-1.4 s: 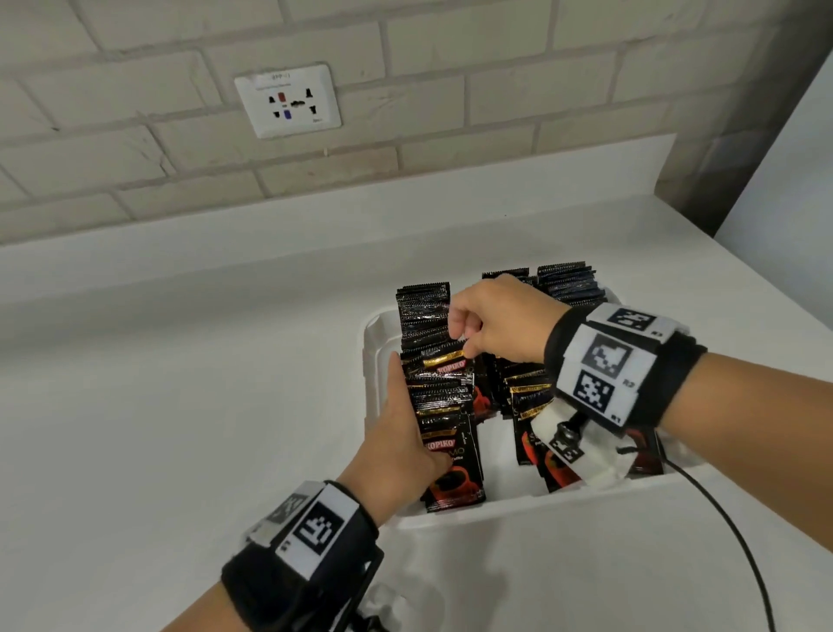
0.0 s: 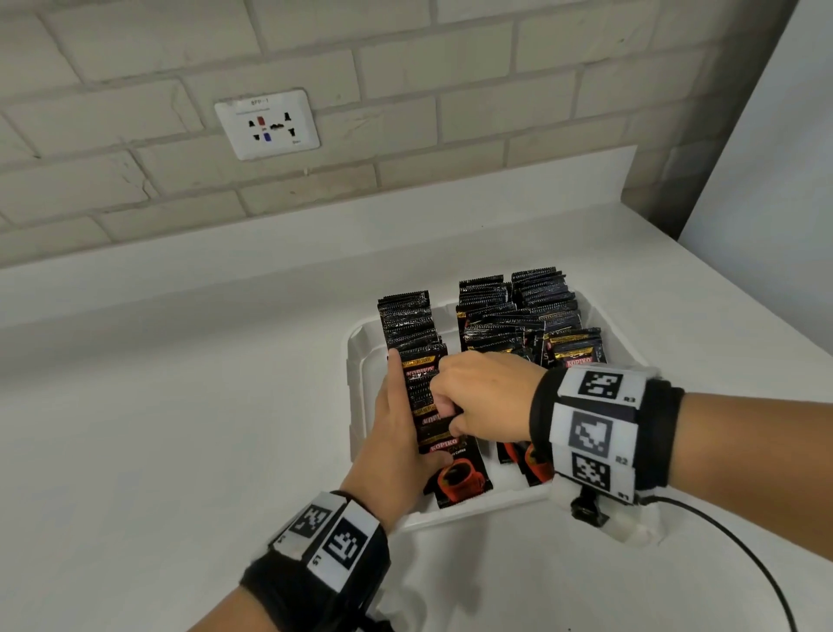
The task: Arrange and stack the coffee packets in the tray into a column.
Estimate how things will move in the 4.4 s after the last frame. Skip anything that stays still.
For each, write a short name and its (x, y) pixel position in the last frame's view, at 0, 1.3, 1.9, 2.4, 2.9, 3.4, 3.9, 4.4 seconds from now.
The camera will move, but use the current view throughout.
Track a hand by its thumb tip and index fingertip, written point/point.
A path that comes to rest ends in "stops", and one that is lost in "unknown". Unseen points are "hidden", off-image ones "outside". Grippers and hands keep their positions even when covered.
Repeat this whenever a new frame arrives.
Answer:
row of black coffee packets: (495, 336) (509, 372) (497, 352) stops
left hand: (450, 452)/(396, 339) (441, 450)/(409, 346) (444, 437)/(421, 379) (436, 431)/(391, 345) (433, 424)/(425, 368) (425, 409)/(425, 345) (387, 317)/(441, 326) (373, 285)/(432, 310)
right hand: (440, 421)/(441, 413) (545, 394)/(542, 384) (412, 353)/(439, 323) (431, 326)/(446, 306) (423, 329)/(441, 351) (434, 317)/(421, 336) (421, 301)/(409, 335) (430, 273)/(435, 302)

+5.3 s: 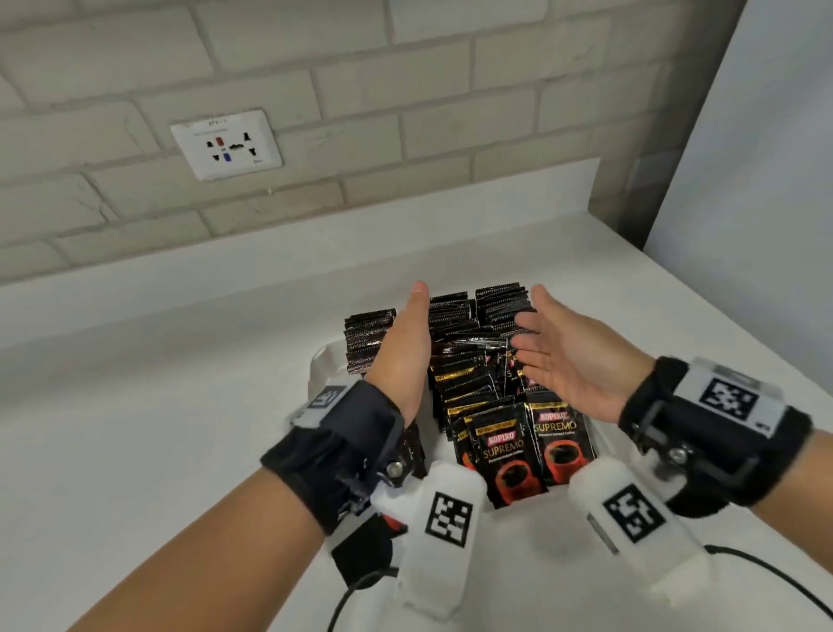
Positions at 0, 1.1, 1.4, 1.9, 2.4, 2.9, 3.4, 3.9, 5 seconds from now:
row of black coffee packets: (469, 388) (463, 381) (463, 382) (461, 380) (456, 376) (459, 376) (458, 377) (463, 391) (447, 374)
left hand: (421, 284)/(412, 303) (423, 278)/(416, 308) (420, 286)/(416, 314) (418, 286)/(410, 317) (418, 268)/(445, 305) (419, 283)/(416, 307) (420, 279)/(418, 302) (464, 396)/(453, 346) (469, 401)/(433, 346)
right hand: (526, 284)/(515, 314) (487, 290)/(486, 310) (494, 287)/(489, 304) (477, 290)/(474, 306) (465, 269)/(461, 309) (471, 274)/(469, 299) (462, 276)/(462, 298) (503, 436)/(480, 398) (451, 428)/(460, 393)

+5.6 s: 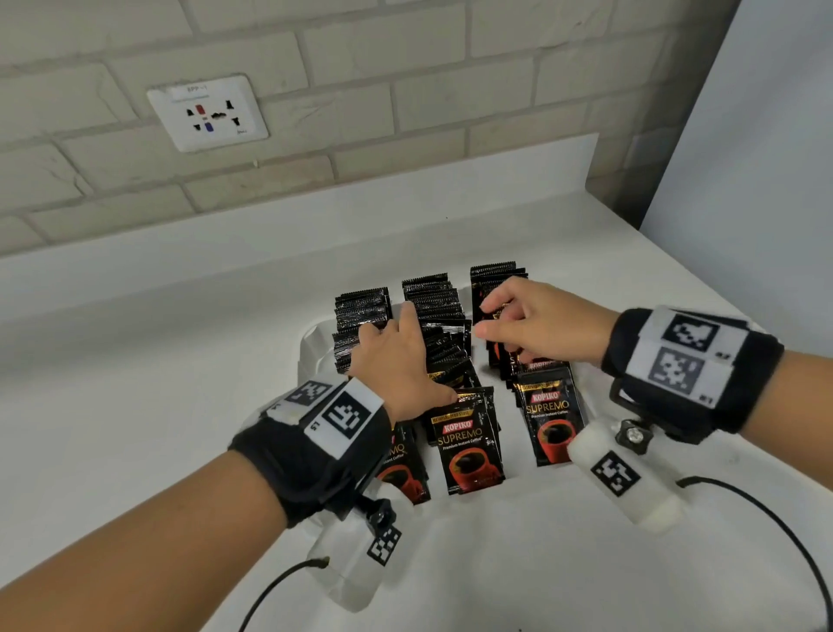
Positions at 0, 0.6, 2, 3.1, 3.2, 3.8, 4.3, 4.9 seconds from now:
row of black coffee packets: (528, 366) (524, 288) stops
left hand: (461, 388)/(414, 307) (406, 358)/(406, 292) (430, 315)/(411, 292) (415, 274)/(444, 306) (411, 274)/(447, 306) (419, 276)/(439, 307) (449, 320)/(436, 347) (465, 335)/(448, 365)
right hand: (469, 323)/(477, 306) (464, 303)/(470, 298) (473, 281)/(477, 303) (461, 276)/(449, 303) (466, 271)/(455, 301) (475, 252)/(474, 286) (483, 313)/(476, 332) (477, 338)/(455, 372)

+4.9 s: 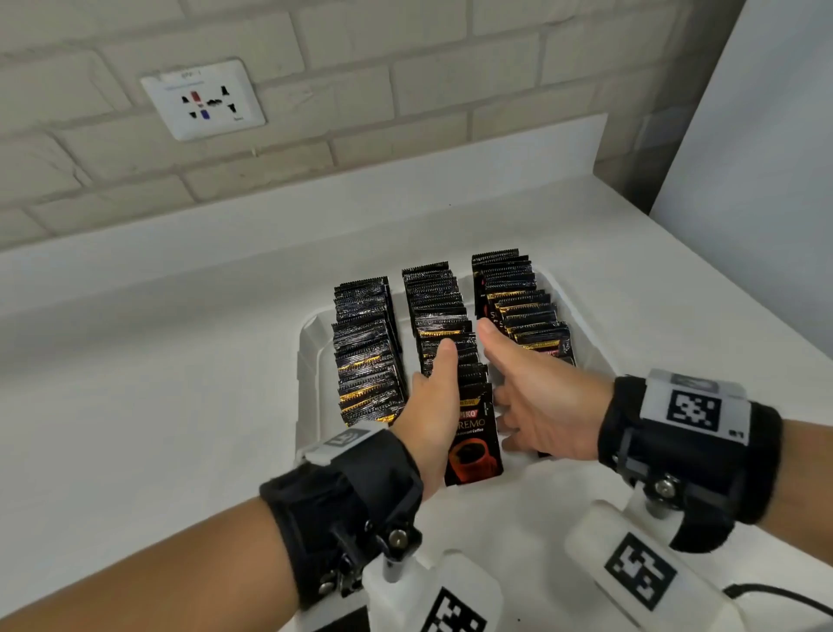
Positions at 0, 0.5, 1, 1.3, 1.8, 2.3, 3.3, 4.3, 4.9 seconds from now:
row of black coffee packets: (462, 361) (459, 361) (452, 357) (449, 356) (448, 354) (446, 276) stops
left hand: (464, 325)/(449, 355) (438, 312)/(462, 343) (420, 292)/(457, 319) (415, 282)/(459, 312) (416, 257)/(434, 296) (420, 220)/(430, 254) (496, 228)/(501, 276) (476, 242)/(477, 274) (501, 223)/(495, 255)
right hand: (477, 328)/(454, 362) (481, 302)/(455, 325) (460, 274)/(452, 305) (464, 250)/(461, 283) (454, 238)/(457, 274) (575, 163)/(543, 221) (560, 224)/(538, 260) (517, 231)/(496, 269) (530, 287)/(518, 288)

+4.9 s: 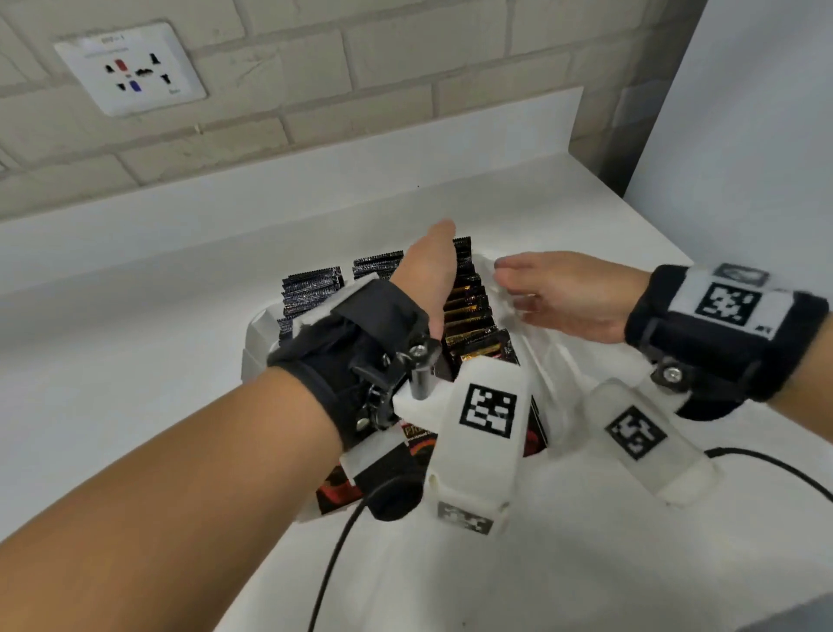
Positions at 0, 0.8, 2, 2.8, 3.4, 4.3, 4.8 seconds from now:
row of black coffee packets: (377, 266) (394, 362) (396, 361) (394, 362) (383, 333) (378, 286) (378, 286)
row of black coffee packets: (472, 326) (462, 328) (455, 310) (457, 341) (463, 333) (466, 342) (465, 341)
left hand: (453, 211)/(453, 244) (407, 472)/(430, 463) (395, 407)/(395, 381) (399, 404)/(395, 386) (453, 412)/(427, 388) (387, 448)/(401, 452) (355, 458)/(366, 454)
right hand: (484, 280)/(475, 279) (472, 407)/(458, 418) (419, 398)/(410, 377) (481, 377)/(480, 376) (488, 350)/(492, 346) (534, 419)/(520, 455) (507, 423)/(480, 443)

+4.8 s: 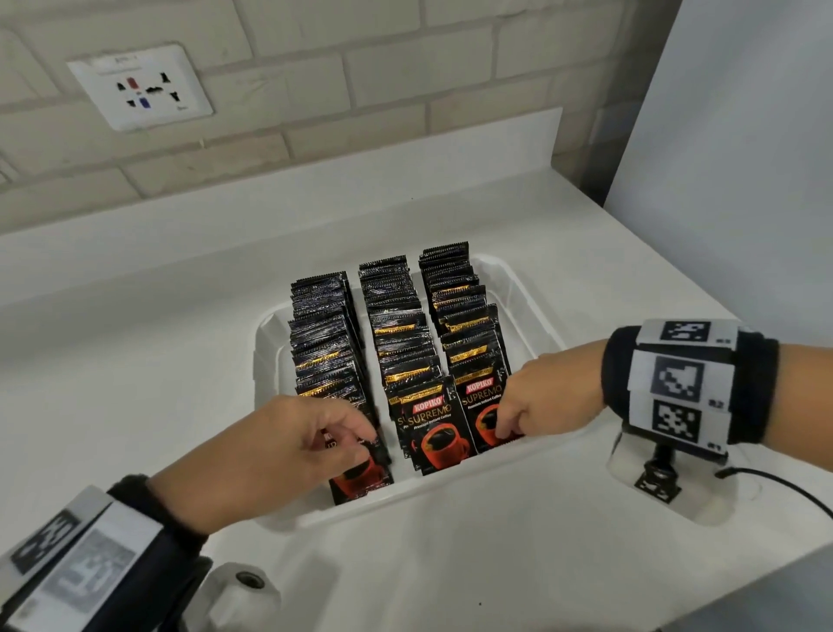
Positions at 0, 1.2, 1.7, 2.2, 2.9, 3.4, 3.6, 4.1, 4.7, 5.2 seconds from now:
left hand: (372, 445)/(383, 441) (393, 317)/(382, 290) (459, 232)/(432, 269) (467, 222)/(435, 268) (440, 227)/(436, 268) (429, 217)/(436, 258) (426, 201)/(450, 246) (383, 339)/(379, 309) (433, 429)/(416, 404) (429, 442)/(428, 388)
right hand: (512, 410)/(485, 433) (499, 301)/(483, 276) (496, 238)/(502, 268) (490, 243)/(472, 268) (480, 219)/(454, 267) (479, 222)/(452, 266) (491, 219)/(481, 257) (478, 378)/(450, 358) (454, 392)/(441, 357) (435, 406)/(425, 358)

